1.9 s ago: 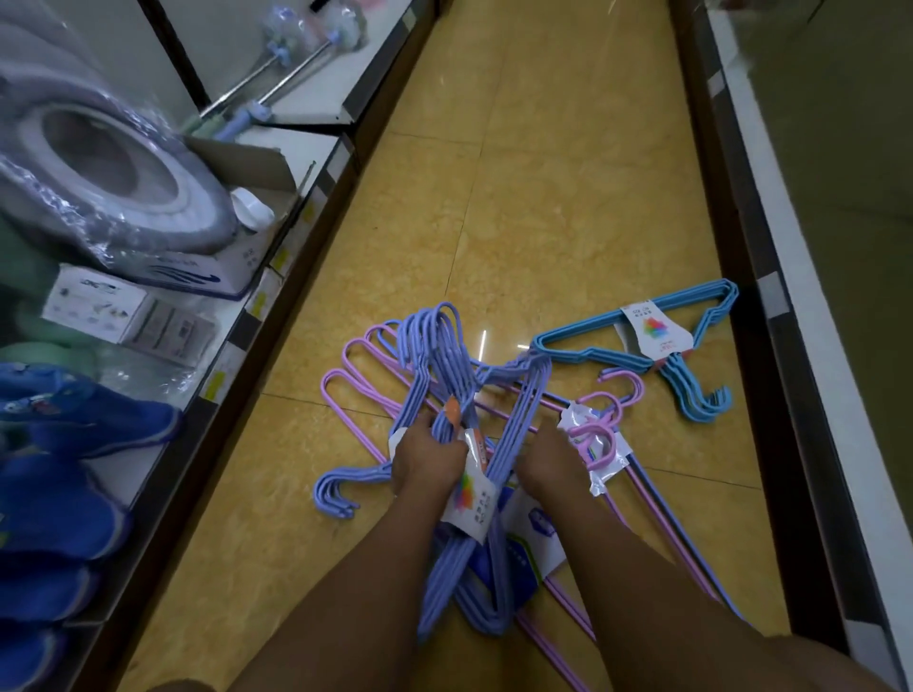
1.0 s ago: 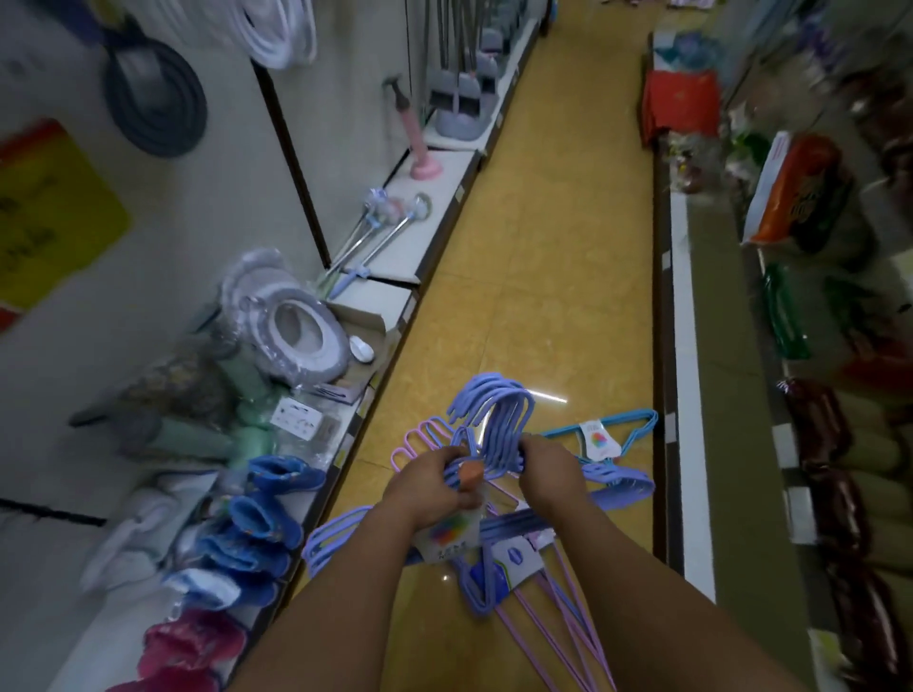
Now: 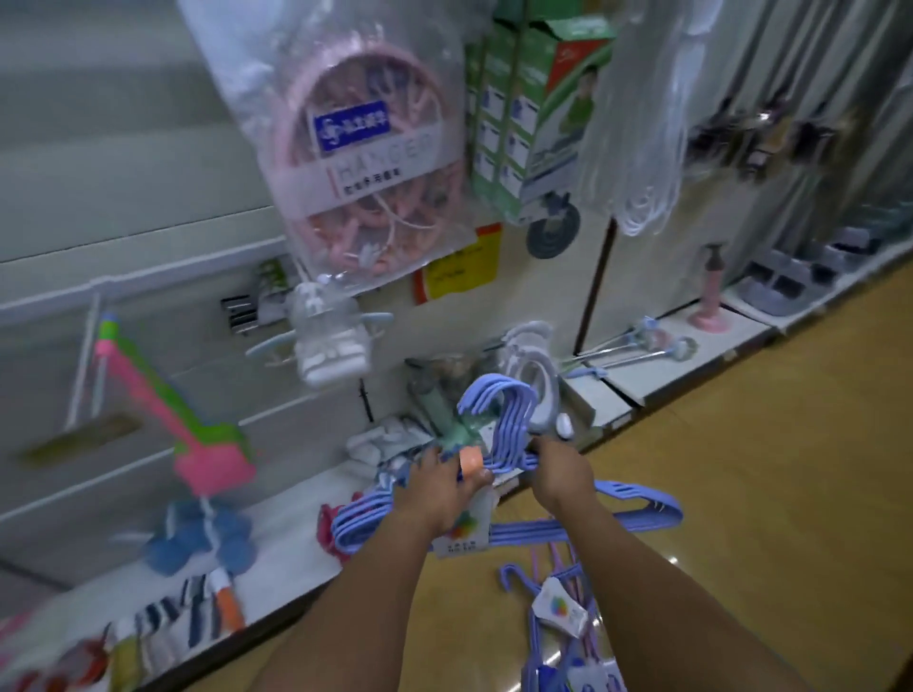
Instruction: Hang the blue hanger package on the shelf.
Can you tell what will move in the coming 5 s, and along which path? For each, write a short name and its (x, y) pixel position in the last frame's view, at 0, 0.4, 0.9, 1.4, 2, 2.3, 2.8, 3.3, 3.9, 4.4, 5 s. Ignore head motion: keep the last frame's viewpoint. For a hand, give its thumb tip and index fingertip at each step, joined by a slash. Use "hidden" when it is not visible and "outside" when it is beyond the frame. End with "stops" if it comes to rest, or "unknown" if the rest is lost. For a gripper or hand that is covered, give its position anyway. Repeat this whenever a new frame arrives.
periwinkle blue hanger package: (494, 502) (381, 543) (88, 677) outside outside outside outside outside outside outside outside
left hand: (485, 469)/(460, 456) (315, 552)/(295, 516) outside outside outside outside outside outside outside outside outside
right hand: (540, 461)/(529, 452) (386, 509)/(373, 497) outside outside outside outside outside outside outside outside outside

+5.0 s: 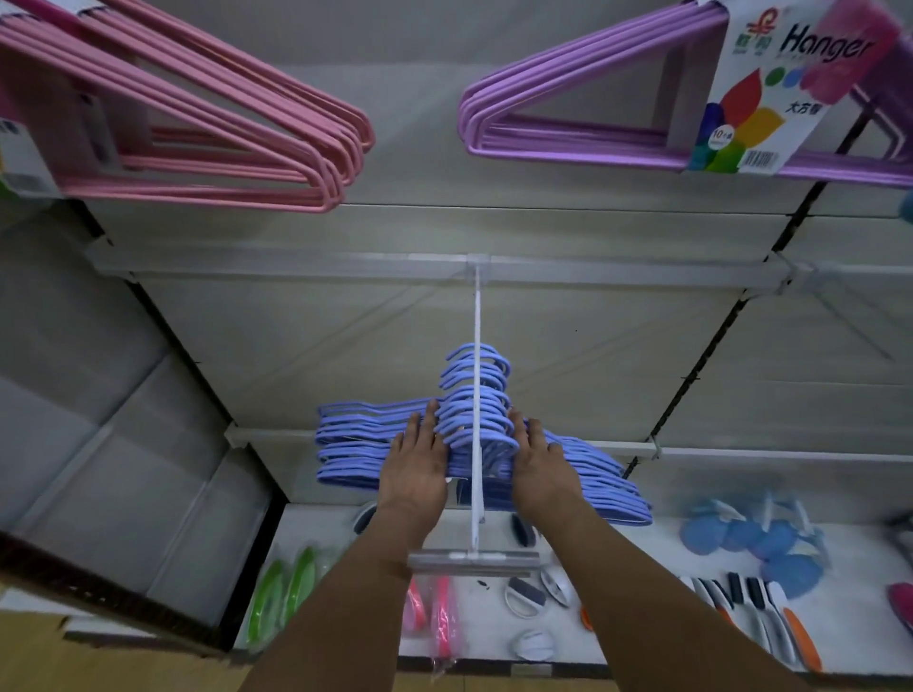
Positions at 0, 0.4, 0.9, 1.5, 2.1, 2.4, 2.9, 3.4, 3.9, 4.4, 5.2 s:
periwinkle blue hanger package: (478, 468) (479, 461) (476, 493) (476, 464) stops
left hand: (441, 449)/(440, 406) (445, 439)/(445, 397) (422, 494)/(417, 427) (624, 645)/(569, 569) outside unknown
right hand: (526, 472)/(519, 404) (528, 460)/(522, 395) (525, 510)/(553, 444) outside/(842, 636) unknown

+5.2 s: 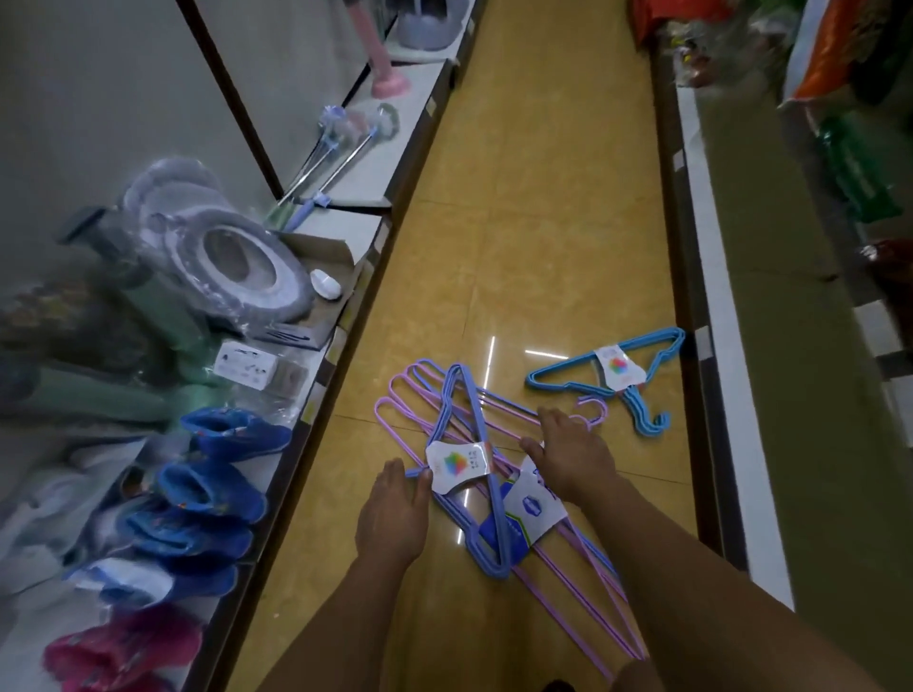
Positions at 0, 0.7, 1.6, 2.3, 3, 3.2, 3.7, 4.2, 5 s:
periwinkle blue hanger package: (458, 464) (458, 466) (466, 455) (374, 429) hidden hidden hidden hidden hidden
left hand: (426, 468)/(397, 456) (443, 494)/(435, 491) (442, 477)/(438, 481) (183, 452)/(205, 400) unknown
right hand: (521, 433)/(540, 403) (481, 490)/(492, 465) (499, 458)/(505, 433) (431, 287)/(416, 260) unknown

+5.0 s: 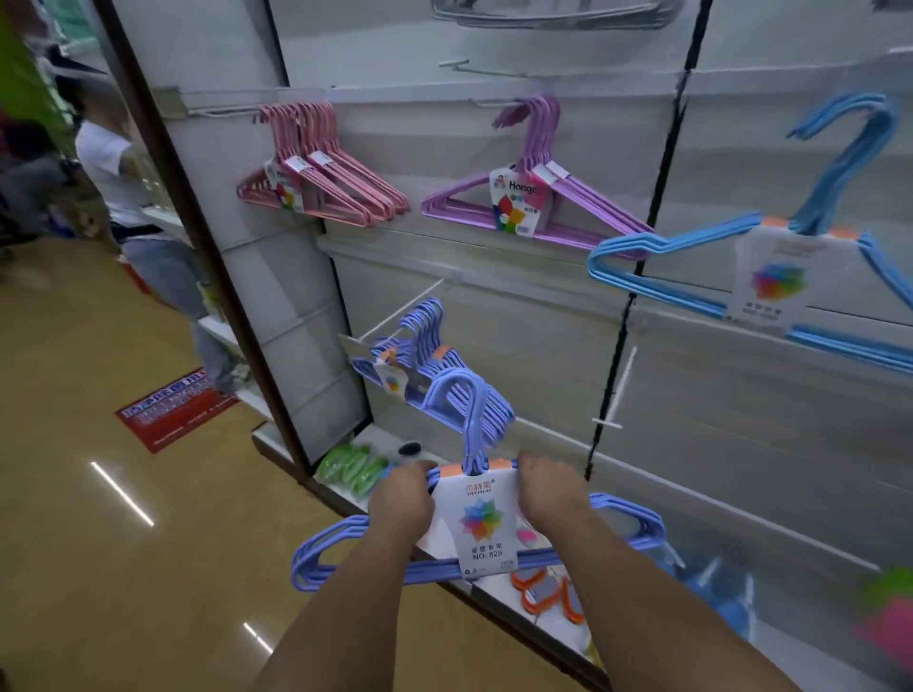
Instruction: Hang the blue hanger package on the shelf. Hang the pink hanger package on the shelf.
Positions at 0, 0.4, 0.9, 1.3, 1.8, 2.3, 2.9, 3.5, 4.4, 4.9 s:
periwinkle blue hanger package: (481, 521) (446, 456) (389, 404) (390, 396) (377, 379) (392, 372) (419, 365) (405, 365) (382, 362) hidden
left hand: (421, 484)/(437, 461) (404, 438)/(423, 420) (380, 390)/(400, 377) (380, 388)/(391, 387) (379, 372)/(392, 362) (391, 370)/(401, 345) (421, 379)/(434, 349) (404, 377)/(418, 346) (471, 458)/(487, 429) outside
right hand: (532, 476)/(524, 463) (494, 425)/(493, 417) (450, 399)/(457, 394) (446, 396)/(453, 392) (435, 403)/(440, 391) (433, 397)/(448, 370) (448, 383)/(466, 348) (444, 392)/(462, 355) (501, 515)/(549, 529) outside

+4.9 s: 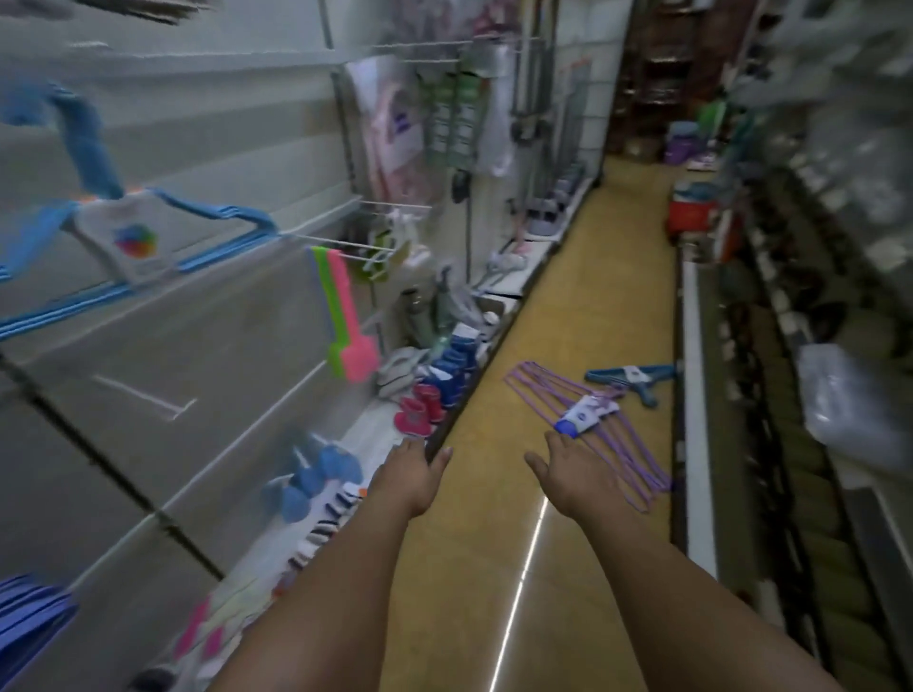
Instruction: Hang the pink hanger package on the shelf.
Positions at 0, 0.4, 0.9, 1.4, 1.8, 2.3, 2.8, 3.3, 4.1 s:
left hand: (447, 445)/(418, 437) (563, 395)/(539, 388) (564, 326)/(549, 330) (576, 300)/(562, 304) (593, 283)/(579, 288) (582, 296)/(571, 303) (573, 353)/(564, 356) (576, 395)/(571, 397) (573, 401)/(572, 400)
right hand: (526, 449)/(546, 436) (643, 416)/(662, 410) (643, 340)/(663, 345) (640, 305)/(654, 312) (647, 282)/(657, 288) (629, 299)/(638, 307) (612, 358)/(621, 364) (596, 404)/(602, 408) (590, 423)/(589, 423)

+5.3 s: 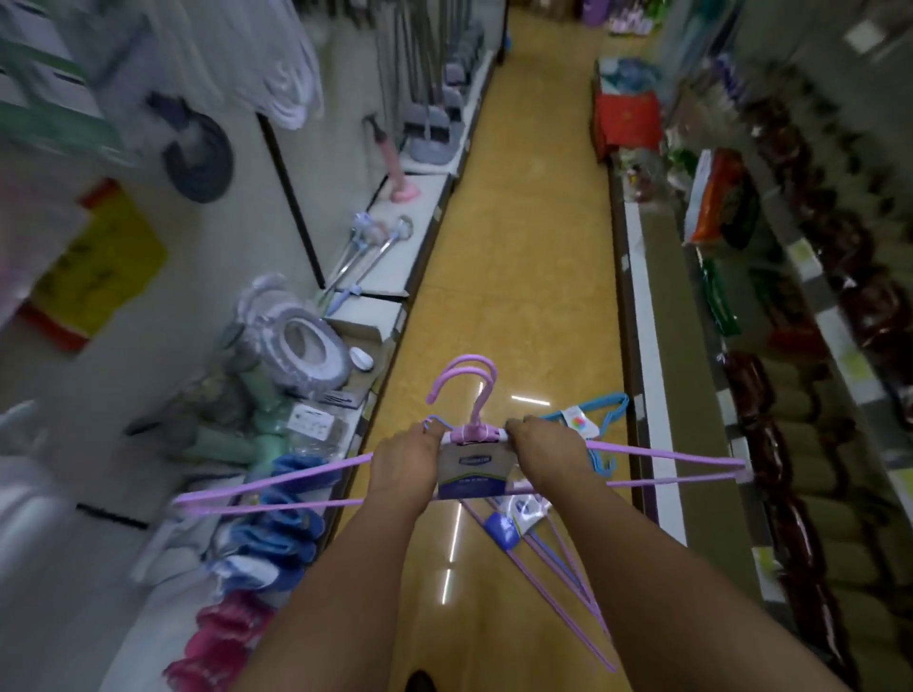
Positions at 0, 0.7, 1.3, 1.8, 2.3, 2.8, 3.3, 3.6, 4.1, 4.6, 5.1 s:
wide pink hanger package: (475, 465) (329, 677) outside hidden hidden hidden hidden hidden hidden hidden hidden
left hand: (426, 442)/(438, 427) outside/(236, 652) unknown
right hand: (515, 436)/(513, 431) (354, 577)/(333, 562) outside unknown

